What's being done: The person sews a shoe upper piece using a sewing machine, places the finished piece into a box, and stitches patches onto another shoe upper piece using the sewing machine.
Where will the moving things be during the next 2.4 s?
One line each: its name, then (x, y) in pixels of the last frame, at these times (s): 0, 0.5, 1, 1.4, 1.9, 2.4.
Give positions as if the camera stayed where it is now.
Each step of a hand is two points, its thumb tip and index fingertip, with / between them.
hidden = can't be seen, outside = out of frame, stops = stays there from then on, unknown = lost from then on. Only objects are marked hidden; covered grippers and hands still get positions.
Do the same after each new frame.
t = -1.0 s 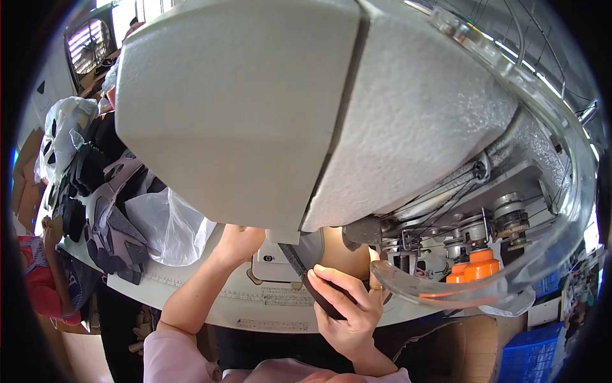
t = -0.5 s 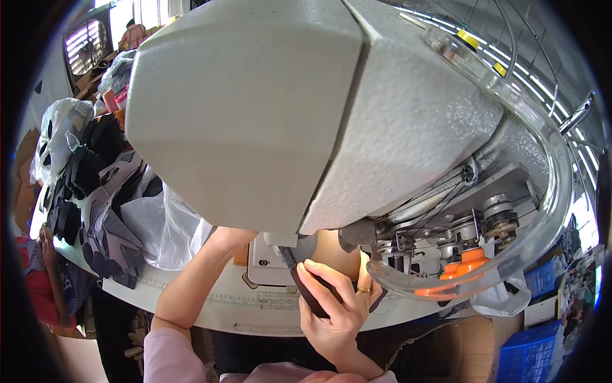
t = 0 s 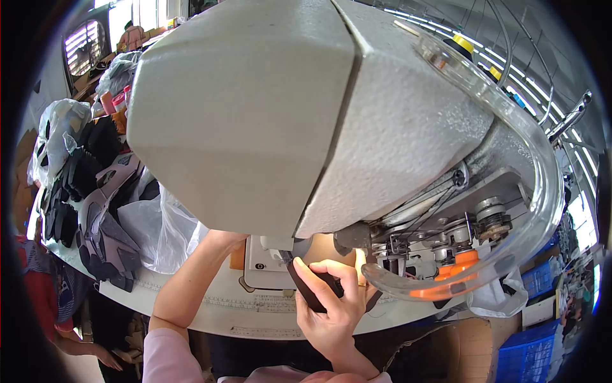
black shoe upper piece with tan lining: (323, 264) (322, 264) (323, 256) (326, 250) (315, 244) (204, 227)
right hand: (306, 289)/(301, 268) (318, 276)/(312, 256) (322, 274)/(319, 252) (318, 266)/(323, 249) (329, 269)/(333, 248) (361, 248)/(370, 235)

